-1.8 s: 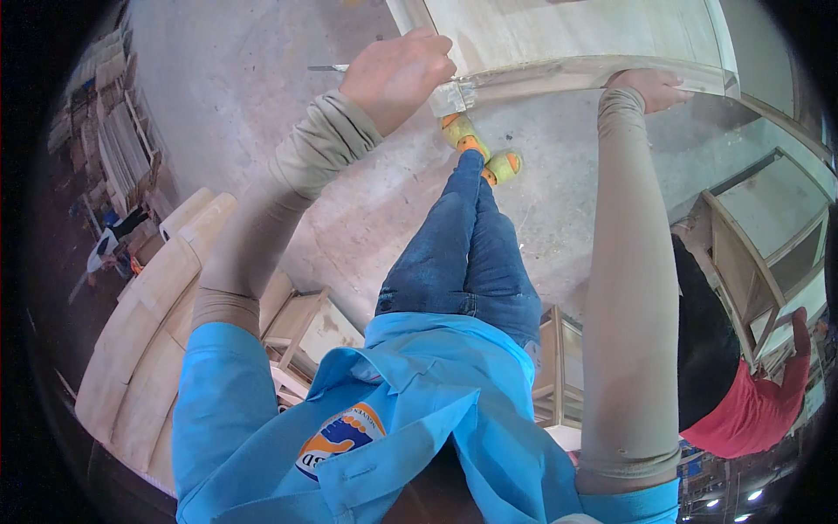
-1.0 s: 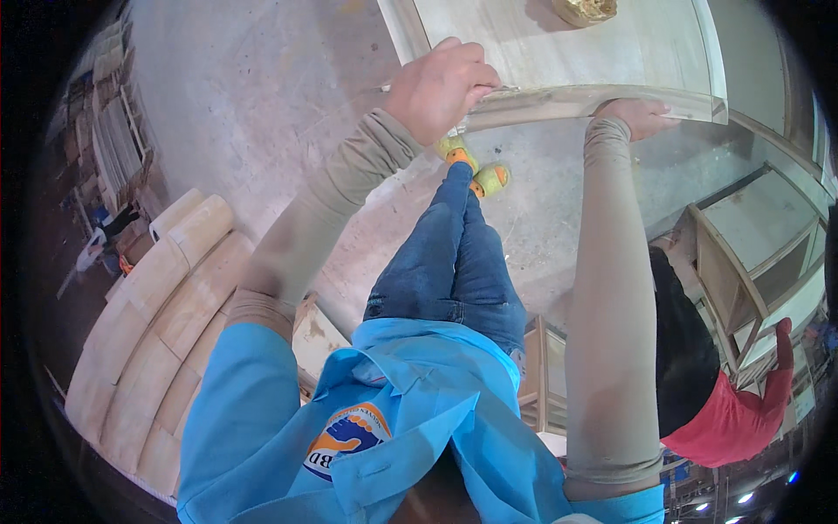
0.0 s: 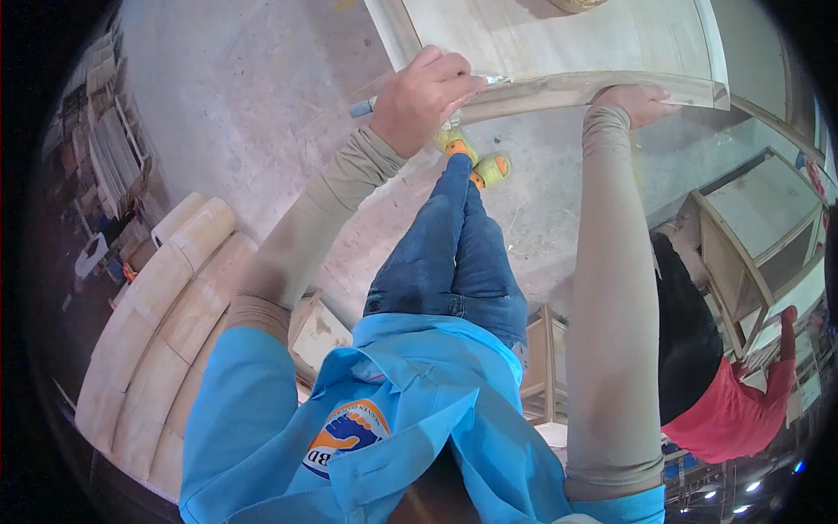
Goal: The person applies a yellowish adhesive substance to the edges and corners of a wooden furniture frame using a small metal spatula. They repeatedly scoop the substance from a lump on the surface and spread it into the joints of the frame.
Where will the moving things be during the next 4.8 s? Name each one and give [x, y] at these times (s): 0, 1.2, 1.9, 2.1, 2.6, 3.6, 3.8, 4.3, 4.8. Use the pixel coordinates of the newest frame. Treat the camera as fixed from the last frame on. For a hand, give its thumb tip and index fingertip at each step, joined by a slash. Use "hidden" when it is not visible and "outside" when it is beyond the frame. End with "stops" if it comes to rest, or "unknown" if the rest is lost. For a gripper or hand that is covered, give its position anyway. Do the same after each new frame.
small metal spatula: [429, 93] [427, 87] [421, 90] [446, 83] [456, 79] [379, 87] [378, 86] [379, 81] [515, 73]
left hand: [467, 98]/[485, 83] [465, 96]/[482, 84] [462, 96]/[477, 83] [486, 88]/[494, 78] [503, 82]/[503, 77] [437, 97]/[432, 93] [426, 95]/[426, 93] [433, 83]/[434, 82] [562, 78]/[570, 71]

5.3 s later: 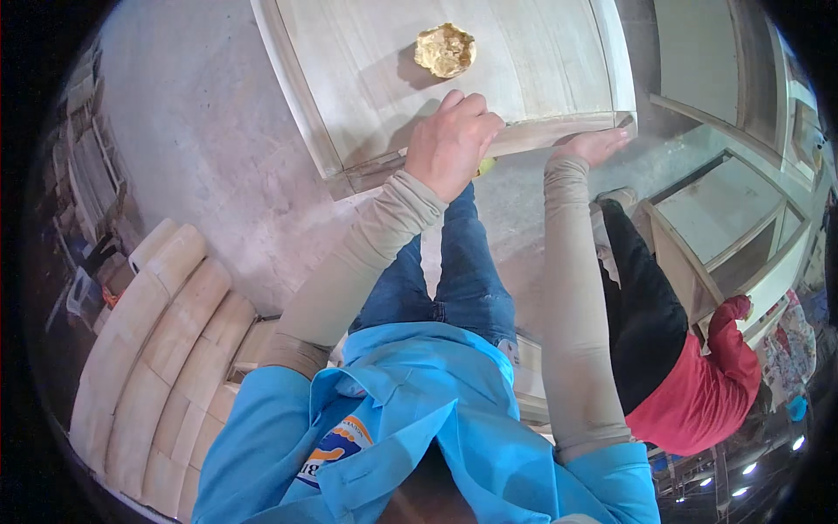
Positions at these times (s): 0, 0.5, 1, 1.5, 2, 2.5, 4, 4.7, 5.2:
small metal spatula: [458, 136] [472, 130] [470, 130] [407, 128] [359, 148] [317, 164] [292, 196] [365, 178] [387, 181]
left hand: [491, 136]/[498, 128] [508, 130]/[511, 124] [504, 129]/[505, 125] [456, 132]/[457, 129] [391, 150]/[392, 147] [345, 164]/[343, 164] [310, 190]/[313, 182] [382, 174]/[384, 164] [390, 175]/[388, 166]
right hand: [627, 134]/[625, 132] [622, 132]/[622, 134] [623, 132]/[622, 133] [624, 131]/[624, 134] [633, 131]/[633, 131] [613, 130]/[620, 125] [615, 133]/[621, 131] [614, 130]/[625, 134] [654, 94]/[675, 93]

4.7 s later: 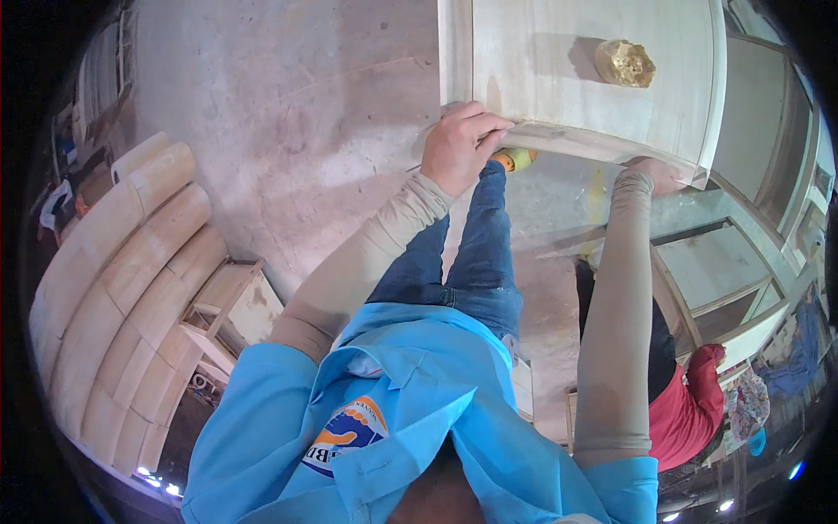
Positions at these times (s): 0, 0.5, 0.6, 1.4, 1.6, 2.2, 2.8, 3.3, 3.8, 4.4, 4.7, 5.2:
small metal spatula: [478, 132] [494, 144] [505, 152] [557, 173] [549, 179] [498, 185] [537, 166] [637, 161] [641, 179] [644, 182] [645, 179] [655, 183]
left hand: [497, 135]/[505, 126] [499, 140]/[502, 130] [509, 146]/[511, 137] [563, 172]/[565, 162] [556, 182]/[558, 174] [511, 187]/[510, 176] [546, 173]/[548, 164] [651, 166]/[650, 159] [658, 162]/[655, 155] [663, 161]/[659, 157] [664, 158]/[660, 151] [667, 177]/[670, 163]
right hand: [680, 174]/[682, 178] [715, 158]/[728, 162] [709, 149]/[720, 144] [696, 146]/[706, 138] [692, 143]/[709, 138] [556, 220]/[558, 187] [676, 178]/[702, 168] [666, 169]/[680, 146] [661, 167]/[672, 135] [655, 167]/[665, 133] stops

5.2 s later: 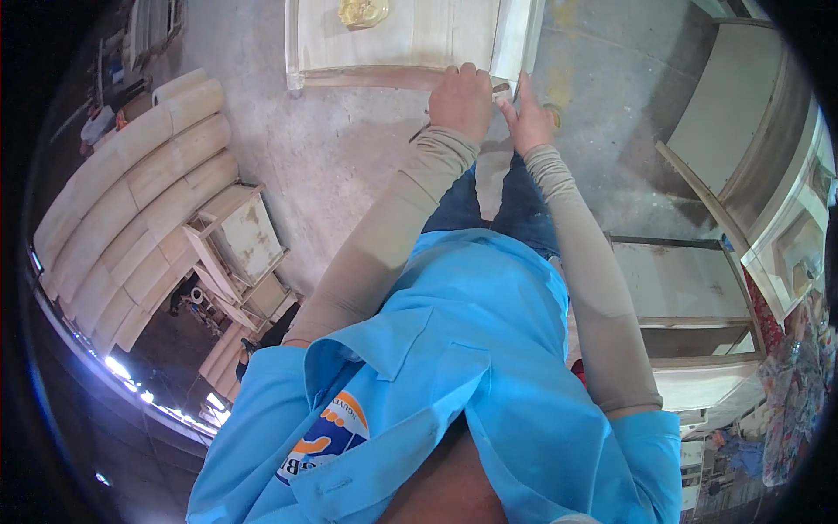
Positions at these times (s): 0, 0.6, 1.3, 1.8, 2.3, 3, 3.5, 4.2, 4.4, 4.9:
small metal spatula: [452, 106] [461, 105] [446, 98] [436, 90] [446, 73] [456, 69] stops
left hand: [478, 102]/[475, 87] [473, 101]/[479, 88] [461, 96]/[466, 85] [456, 90]/[462, 80] [471, 78]/[482, 70] [488, 81]/[497, 74] stops
right hand: [495, 100]/[524, 70] [493, 101]/[521, 71] [499, 100]/[524, 71] [503, 98]/[527, 71] [512, 97]/[533, 79] [517, 95]/[535, 79] [516, 96]/[532, 80] [513, 99]/[531, 81] stops

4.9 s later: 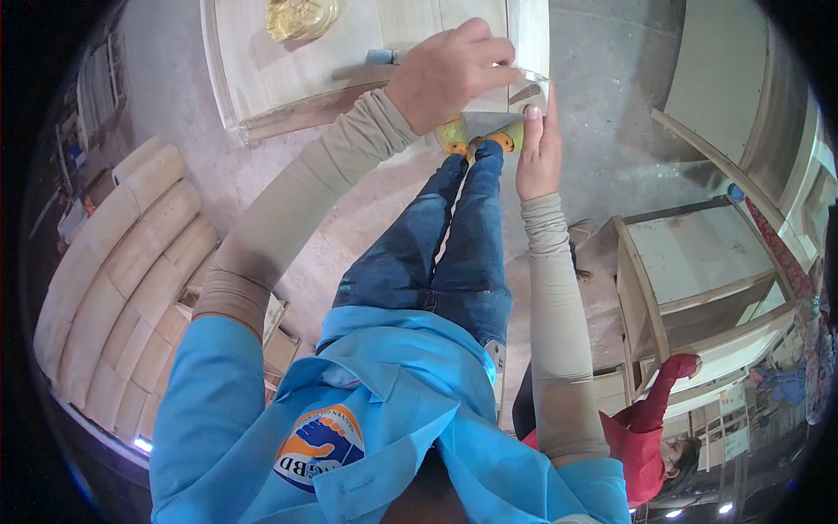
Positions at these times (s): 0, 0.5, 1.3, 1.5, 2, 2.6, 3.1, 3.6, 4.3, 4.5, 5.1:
small metal spatula: [454, 65] [456, 80] [452, 67] [449, 79] [249, 49] [230, 35] [246, 37] [244, 48] [444, 75] stops
left hand: [495, 86]/[518, 75] [494, 91]/[518, 80] [497, 84]/[510, 77] [493, 89]/[508, 77] [272, 43]/[275, 29] [269, 14]/[260, 20] [297, 13]/[286, 11] [271, 27]/[273, 19] [486, 86]/[500, 75] [492, 89]/[508, 81] [497, 86]/[509, 76]

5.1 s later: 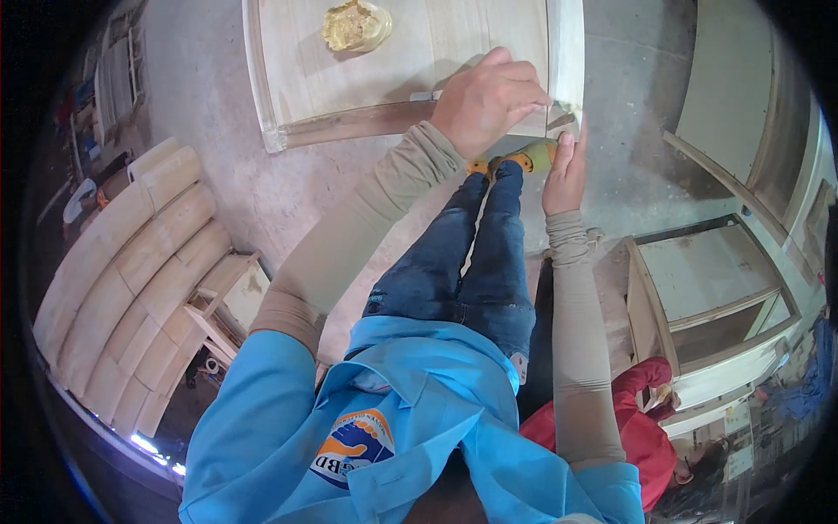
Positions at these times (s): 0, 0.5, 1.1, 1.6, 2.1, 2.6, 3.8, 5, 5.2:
small metal spatula: [488, 101] [472, 99] [484, 102] [466, 96] [473, 97] [474, 103] [490, 79] [496, 62] [497, 63]
left hand: [535, 113]/[545, 104] [516, 111]/[523, 104] [525, 117]/[532, 110] [506, 108]/[519, 101] [511, 110]/[524, 104] [514, 114]/[527, 108] [541, 103]/[541, 102] [528, 101]/[520, 97] [538, 99]/[532, 96]

